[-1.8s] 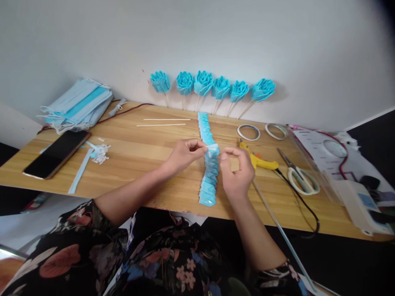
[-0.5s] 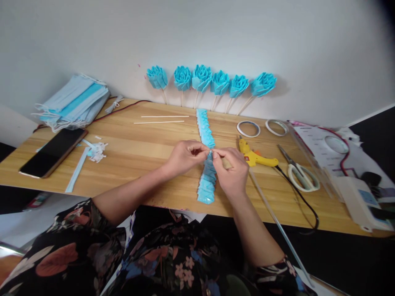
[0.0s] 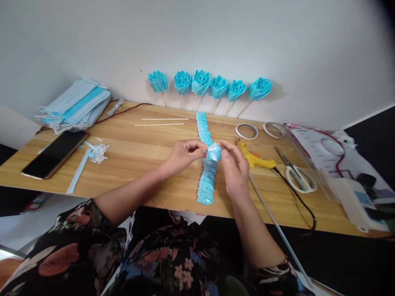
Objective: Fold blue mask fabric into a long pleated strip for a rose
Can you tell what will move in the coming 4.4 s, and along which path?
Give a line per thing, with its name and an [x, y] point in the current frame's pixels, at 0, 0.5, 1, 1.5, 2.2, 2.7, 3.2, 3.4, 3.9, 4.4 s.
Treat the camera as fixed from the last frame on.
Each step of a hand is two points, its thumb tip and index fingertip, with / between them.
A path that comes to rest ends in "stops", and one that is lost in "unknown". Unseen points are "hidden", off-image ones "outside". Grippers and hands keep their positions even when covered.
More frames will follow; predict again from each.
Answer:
small white tape backing scrap: [212, 149] [214, 150] hidden hidden [187, 129] hidden hidden hidden hidden hidden
left hand: [207, 150]/[205, 156] [210, 153]/[208, 158] [211, 155]/[214, 152] [211, 154]/[209, 159] [183, 130]/[181, 134] [98, 137]/[96, 144] [119, 135]/[122, 124] [180, 151]/[183, 150] [208, 153]/[202, 156] [203, 152]/[199, 156]
right hand: [222, 150]/[220, 142] [215, 154]/[217, 139] [214, 154]/[216, 139] [213, 155]/[214, 139] [211, 156]/[211, 140] [208, 157]/[208, 141] [207, 157]/[208, 142] [209, 156]/[209, 141] [215, 153]/[211, 141] [215, 152]/[210, 144]

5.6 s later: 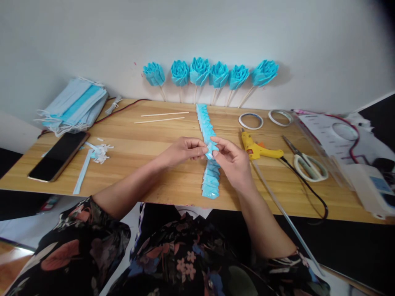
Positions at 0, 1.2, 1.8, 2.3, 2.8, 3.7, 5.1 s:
small folded blue fabric petal: [211, 150] [213, 140] [212, 142] [212, 143] [211, 143] [214, 139] [212, 145]
left hand: [211, 151]/[205, 156] [211, 149]/[209, 152] [209, 148]/[207, 148] [206, 149]/[206, 151] [205, 147]/[205, 152] [197, 130]/[200, 141] [206, 142]/[202, 152]
right hand: [212, 151]/[209, 139] [215, 147]/[215, 150] [214, 150]/[212, 154] [213, 151]/[211, 155] [213, 151]/[212, 155] [217, 147]/[217, 151] [211, 151]/[214, 156]

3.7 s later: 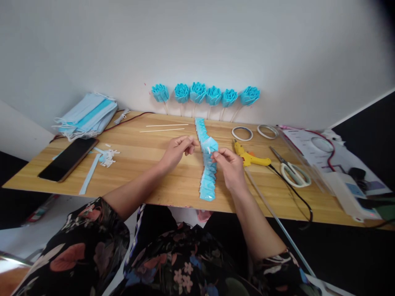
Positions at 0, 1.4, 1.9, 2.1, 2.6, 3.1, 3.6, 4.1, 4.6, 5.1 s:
left hand: [196, 138]/[198, 148] [204, 148]/[200, 157] [209, 158]/[202, 158] [207, 157]/[201, 158] [204, 154]/[198, 156] [208, 158]/[203, 159] [206, 154]/[201, 157] [205, 154]/[199, 156] [203, 150]/[200, 153] [207, 154]/[207, 155]
right hand: [213, 153]/[213, 157] [208, 157]/[210, 161] [208, 159]/[211, 163] [208, 159]/[211, 163] [209, 158]/[209, 161] [207, 159]/[211, 163] [208, 157]/[208, 161] [208, 159]/[208, 160] [210, 156]/[212, 161] [211, 156]/[212, 160]

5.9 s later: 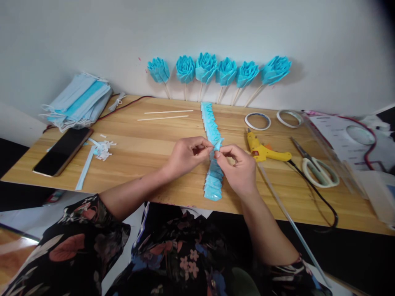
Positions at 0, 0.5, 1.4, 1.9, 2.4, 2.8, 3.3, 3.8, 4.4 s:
long pleated blue fabric strip: [215, 153] [215, 153] [215, 153] [215, 153] [223, 151] [221, 149] stops
small folded blue fabric petal: [218, 145] [220, 140] [234, 167] [244, 180] [254, 192] [244, 183] [240, 183] stops
left hand: [212, 149]/[212, 152] [208, 141]/[206, 146] [96, 138]/[103, 138] [202, 194]/[201, 193] [220, 192]/[214, 191] [217, 181]/[221, 185] [216, 180]/[222, 185] [219, 182]/[223, 187] [211, 158]/[219, 163]
right hand: [217, 153]/[217, 157] [223, 148]/[223, 152] [234, 176]/[236, 176] [247, 191]/[246, 191] [259, 203]/[255, 203] [256, 196]/[256, 185] [256, 190]/[257, 178] [238, 194]/[236, 194] [248, 180]/[248, 181]

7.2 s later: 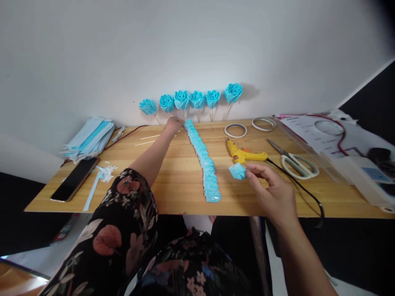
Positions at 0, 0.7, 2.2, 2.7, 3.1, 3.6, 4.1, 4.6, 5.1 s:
long pleated blue fabric strip: [204, 159] [197, 153] [193, 148] stops
small folded blue fabric petal: [238, 171] [212, 91] [196, 93] [195, 93] [195, 93] [194, 94] [192, 93] [197, 95] [193, 96]
left hand: [184, 122]/[184, 124] [186, 97]/[181, 102] [189, 95]/[186, 100] [189, 95]/[186, 100] [189, 97]/[186, 100] [189, 97]/[186, 101] [183, 95]/[181, 99] [182, 88]/[183, 94] [187, 96]/[185, 106]
right hand: [247, 171]/[244, 166] [222, 88]/[211, 85] [203, 88]/[191, 84] [203, 90]/[190, 85] [204, 89]/[192, 85] [202, 90]/[190, 87] [198, 91]/[194, 80] [198, 98]/[193, 83] [196, 100]/[191, 84]

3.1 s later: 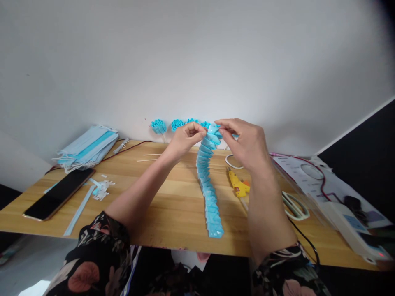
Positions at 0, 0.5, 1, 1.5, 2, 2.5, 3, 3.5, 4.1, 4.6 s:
small folded blue fabric petal: [214, 130] [212, 130] [209, 129] [212, 130] [210, 132] [206, 128] [207, 129] [205, 128] [207, 129] [208, 133]
left hand: [209, 133]/[203, 134] [209, 133]/[203, 134] [201, 129]/[199, 131] [204, 125]/[202, 128] [206, 132]/[202, 139] [200, 128]/[198, 133] [200, 130]/[199, 135] [199, 128]/[198, 133] [201, 130]/[199, 135] [204, 134]/[202, 139]
right hand: [223, 130]/[213, 124] [221, 130]/[210, 124] [217, 130]/[213, 118] [215, 134]/[211, 120] [213, 136]/[209, 121] [223, 124]/[216, 119] [211, 133]/[206, 124] [217, 127]/[210, 123] [206, 135]/[201, 126] [213, 132]/[209, 124]

